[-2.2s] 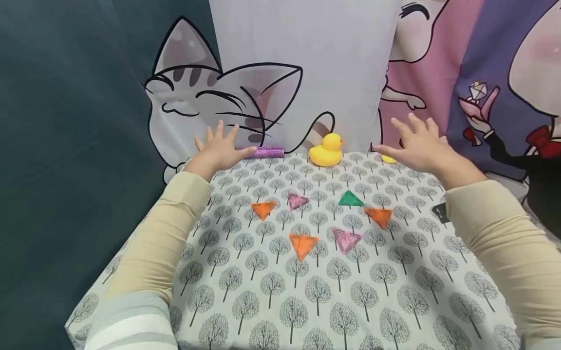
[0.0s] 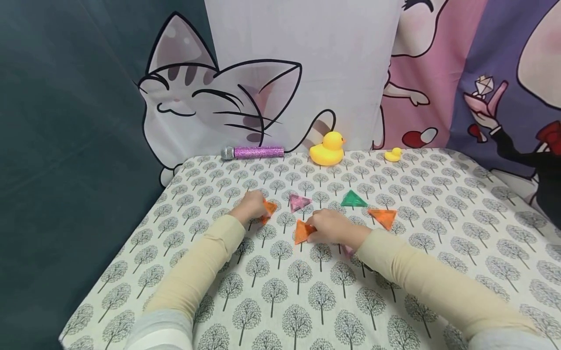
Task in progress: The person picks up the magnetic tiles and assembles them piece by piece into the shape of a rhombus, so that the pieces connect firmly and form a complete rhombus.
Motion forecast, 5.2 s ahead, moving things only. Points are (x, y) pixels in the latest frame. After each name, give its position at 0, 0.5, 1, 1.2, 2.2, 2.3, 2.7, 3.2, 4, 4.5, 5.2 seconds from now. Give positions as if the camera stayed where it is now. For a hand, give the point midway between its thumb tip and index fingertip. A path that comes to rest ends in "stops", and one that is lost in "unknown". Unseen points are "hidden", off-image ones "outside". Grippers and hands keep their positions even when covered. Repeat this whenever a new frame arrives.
orange triangular magnetic tile: (268, 210) (278, 216) (289, 219) (291, 213) (293, 213) (293, 213) (293, 212) (297, 210) hidden hidden (300, 214)
pink triangular magnetic tile: (298, 202) (298, 202) (298, 202) (298, 202) (294, 200) (294, 201) (306, 202) (308, 211) stops
left hand: (266, 211) (277, 214) (289, 218) (293, 218) (297, 220) (297, 220) (297, 220) (301, 219) (307, 209) (325, 220) (343, 241)
right hand: (309, 239) (308, 231) (306, 229) (306, 228) (297, 202) (297, 203) (312, 206) (312, 218) (338, 204) (374, 210) (388, 217)

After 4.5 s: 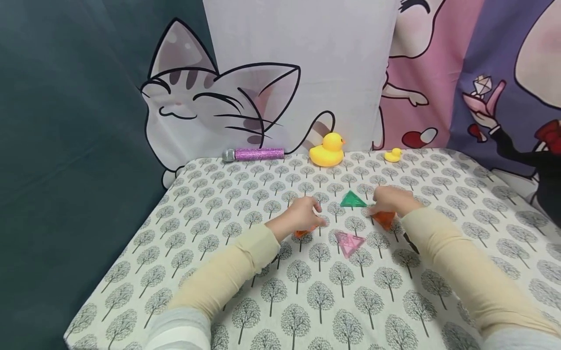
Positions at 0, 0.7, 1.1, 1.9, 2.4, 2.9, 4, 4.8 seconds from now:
pink triangular magnetic tile: (349, 242) (351, 242) (350, 243) (349, 241) (348, 241) (345, 239) (344, 234) (344, 231)
orange triangular magnetic tile: (385, 219) (380, 216) (381, 215) (374, 229) (367, 240) (358, 242) (356, 240) (354, 239)
left hand: (324, 220) (342, 241) (341, 242) (339, 238) (340, 238) (340, 239) (342, 252) (340, 248)
right hand: (373, 211) (386, 217) (386, 211) (377, 224) (369, 237) (361, 239) (364, 224) (353, 199)

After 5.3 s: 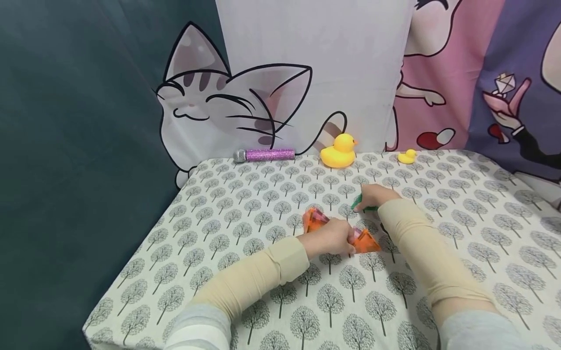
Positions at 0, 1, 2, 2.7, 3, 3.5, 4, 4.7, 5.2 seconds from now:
pink triangular magnetic tile: (356, 234) (356, 234) (355, 235) (353, 235) (352, 235) (352, 237) (352, 237) (346, 230) (343, 227)
orange triangular magnetic tile: (366, 242) (366, 242) (366, 243) (365, 241) (365, 240) (364, 241) (361, 240) (354, 233) (351, 229)
green triangular magnetic tile: (358, 202) (369, 213) (371, 227) (371, 228) (371, 230) (372, 230) (369, 228) (362, 220) (360, 215)
left hand: (352, 253) (351, 253) (352, 254) (350, 251) (350, 252) (348, 233) (329, 215) (305, 218) (307, 226)
right hand: (361, 205) (374, 211) (376, 228) (376, 235) (380, 235) (376, 237) (367, 238) (359, 231) (356, 225)

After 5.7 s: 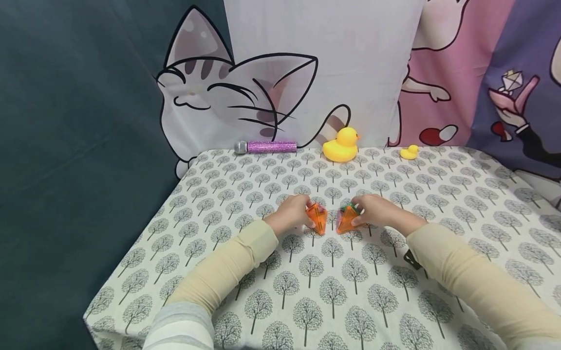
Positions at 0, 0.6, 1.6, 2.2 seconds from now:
pink triangular magnetic tile: (339, 220) (331, 220) (330, 218) (325, 218)
orange triangular magnetic tile: (347, 220) (340, 220) (338, 218) (333, 219)
green triangular magnetic tile: (353, 207) (342, 207) (338, 206) (334, 206)
right hand: (352, 216) (343, 216) (340, 214) (335, 215)

